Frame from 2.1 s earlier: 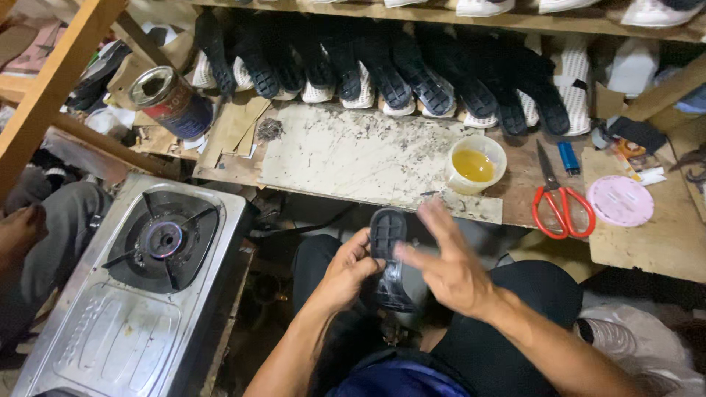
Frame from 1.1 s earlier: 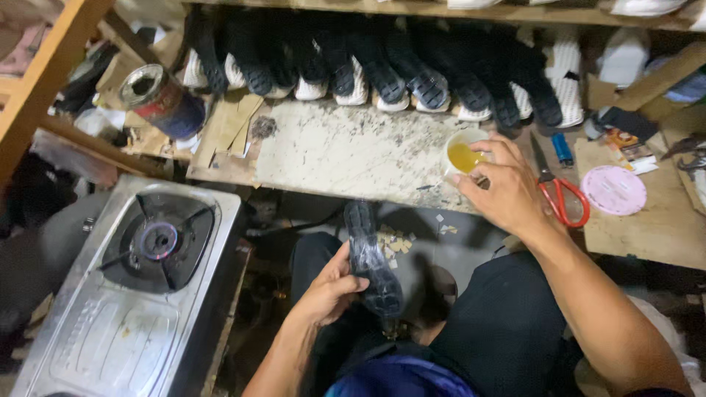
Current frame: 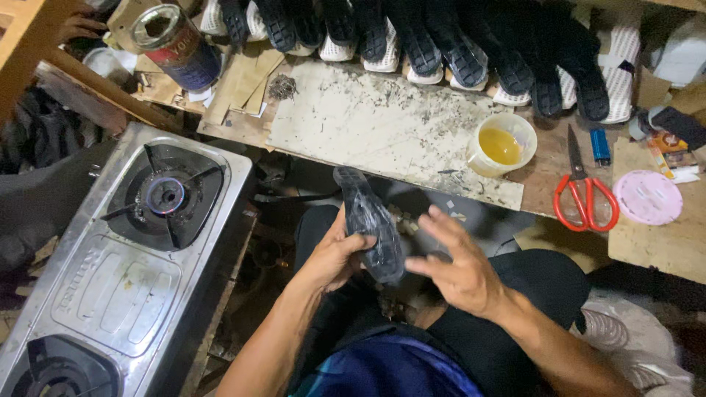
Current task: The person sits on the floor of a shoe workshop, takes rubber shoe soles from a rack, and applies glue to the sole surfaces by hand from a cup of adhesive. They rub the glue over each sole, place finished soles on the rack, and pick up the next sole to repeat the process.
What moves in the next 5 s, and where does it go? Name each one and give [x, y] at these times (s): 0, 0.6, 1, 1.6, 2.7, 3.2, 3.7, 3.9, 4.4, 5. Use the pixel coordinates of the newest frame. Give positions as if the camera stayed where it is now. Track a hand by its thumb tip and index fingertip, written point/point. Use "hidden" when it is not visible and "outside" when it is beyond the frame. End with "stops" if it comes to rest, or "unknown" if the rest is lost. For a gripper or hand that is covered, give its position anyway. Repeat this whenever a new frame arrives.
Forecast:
black rubber shoe sole: [372, 226] [374, 212] [376, 232] [404, 270] outside outside outside outside outside hidden
black rubber shoe sole: hidden hidden hidden outside outside outside outside outside [280, 186] [351, 267]
left hand: [372, 246]/[368, 192] [375, 223]/[365, 187] [367, 252]/[369, 202] [321, 300]/[344, 242] [247, 185]/[237, 182] [248, 180]/[243, 181] [262, 188]/[257, 205] [245, 191]/[249, 192] [246, 211]/[267, 194] [329, 246]/[361, 224]
right hand: [430, 263]/[405, 259] [418, 262]/[396, 253] [438, 260]/[421, 238] [440, 297]/[402, 232] outside outside outside outside [262, 167]/[241, 159] [362, 329]/[365, 274]

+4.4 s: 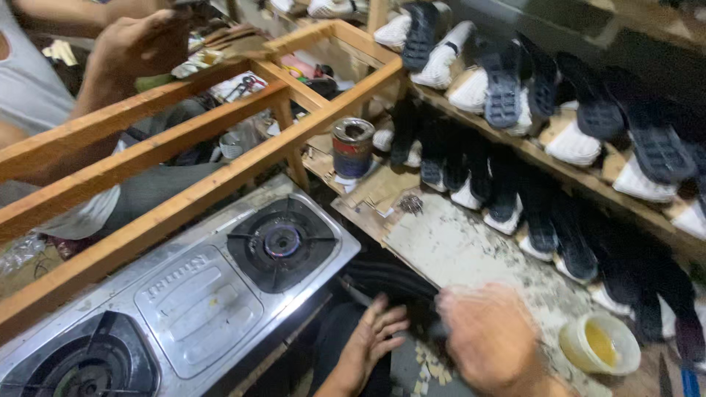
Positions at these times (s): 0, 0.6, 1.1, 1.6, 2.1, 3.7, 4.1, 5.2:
black rubber shoe sole: [414, 316] outside outside outside outside hidden outside outside
left hand: [373, 323]/[388, 313] outside/[469, 389] outside outside outside outside outside outside
right hand: [461, 318]/[454, 307] outside outside outside/[608, 390] outside outside outside outside

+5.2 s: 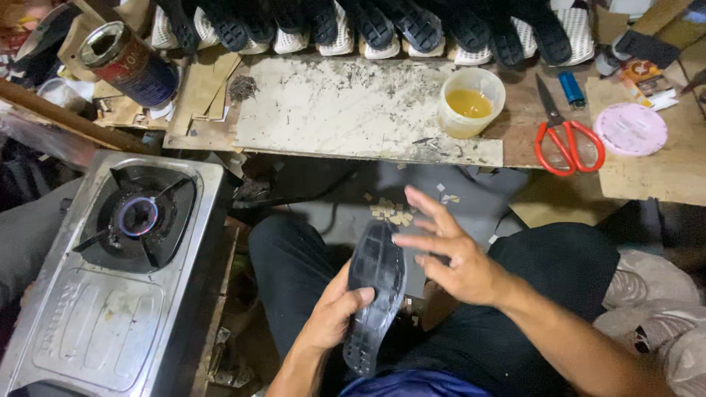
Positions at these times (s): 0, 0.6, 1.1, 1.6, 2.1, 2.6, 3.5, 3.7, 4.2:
black rubber shoe sole: [374, 296] [354, 261] [370, 275] [349, 252] [361, 283] [368, 263] [374, 284] [381, 298] [377, 278]
left hand: [370, 292]/[380, 252] [344, 250]/[353, 230] [371, 292]/[383, 263] [359, 265]/[362, 243] [324, 295]/[349, 267] [375, 290]/[380, 254] [366, 291]/[377, 243] [376, 302]/[389, 253] [373, 287]/[379, 247]
right hand: [418, 262]/[391, 244] [402, 310]/[391, 283] [407, 294]/[382, 274] [409, 305]/[387, 309] [443, 265]/[452, 204] [419, 170]/[422, 137] [406, 278]/[382, 259] [425, 253]/[398, 234] [421, 298]/[403, 300]

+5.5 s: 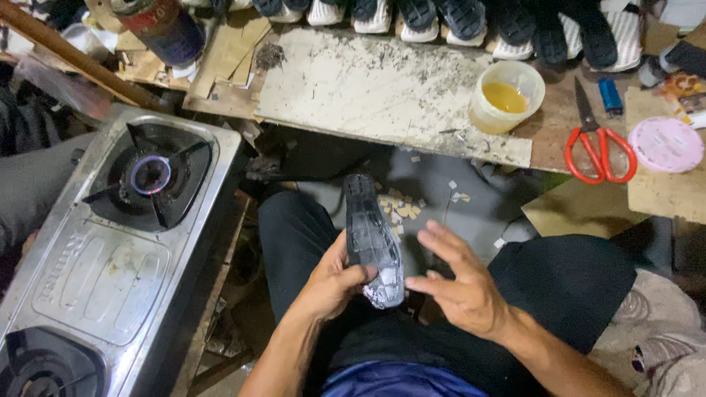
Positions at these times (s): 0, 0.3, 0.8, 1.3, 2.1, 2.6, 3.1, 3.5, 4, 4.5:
black rubber shoe sole: [372, 243] [372, 240] [374, 242] [398, 286] [389, 243] outside outside outside stops
left hand: [375, 273]/[378, 227] [375, 261]/[371, 214] [379, 265]/[374, 218] [376, 317]/[400, 284] [290, 249]/[290, 204] [250, 206]/[257, 203] [233, 183]/[235, 195] [238, 182]/[242, 193] [253, 187]/[256, 196] [255, 201]/[258, 205]
right hand: [427, 279]/[405, 279] [421, 279]/[399, 266] [435, 269]/[403, 271] [449, 280]/[424, 239] [444, 271]/[412, 185] outside outside outside outside outside

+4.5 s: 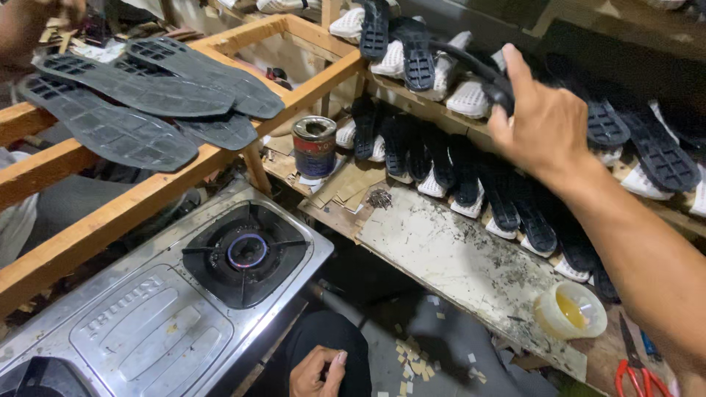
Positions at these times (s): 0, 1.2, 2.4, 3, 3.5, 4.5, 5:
black rubber shoe sole: [477, 71] [433, 251] stops
black rubber shoe sole: [496, 83] [422, 270] stops
black rubber shoe sole: [537, 82] [537, 82] [434, 259] [445, 279] stops
black rubber shoe sole: [593, 105] [587, 89] [446, 259] outside outside outside outside
left hand: [344, 350]/[344, 356] [351, 356]/[350, 363] [352, 370]/[349, 373] [385, 394]/[391, 376] outside outside outside
right hand: [501, 108]/[513, 43] [606, 106]/[631, 55] [472, 298]/[472, 264] outside [564, 356]/[574, 329] [577, 354]/[587, 362] outside

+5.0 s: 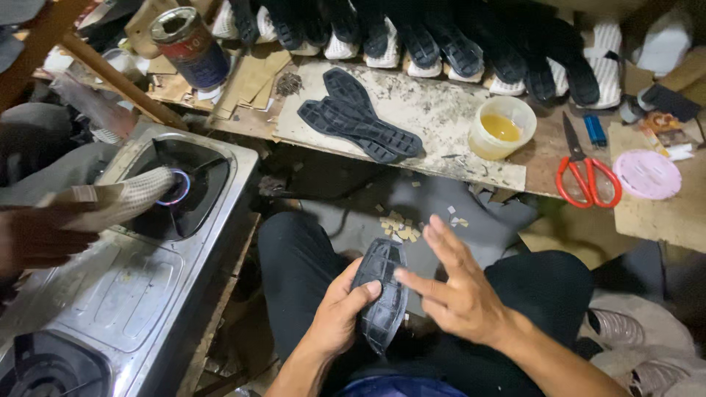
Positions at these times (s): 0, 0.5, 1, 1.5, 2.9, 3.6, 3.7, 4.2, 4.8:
black rubber shoe sole: [381, 296] [395, 303] [405, 294] [388, 293] [385, 283] [367, 272] [360, 264] [355, 279] [351, 292]
left hand: [378, 285]/[390, 265] [389, 300]/[402, 275] [400, 295]/[405, 262] [382, 292]/[386, 264] [374, 280]/[388, 265] [354, 258]/[369, 246] [343, 251]/[360, 238] [354, 295]/[359, 264] [348, 307]/[354, 273]
right hand: [426, 291]/[399, 274] [436, 286]/[412, 276] [411, 293]/[404, 255] [420, 265]/[408, 246] [417, 282]/[386, 276] [415, 292]/[392, 290] [413, 299]/[398, 283] [444, 223]/[444, 193] [488, 138]/[502, 127]

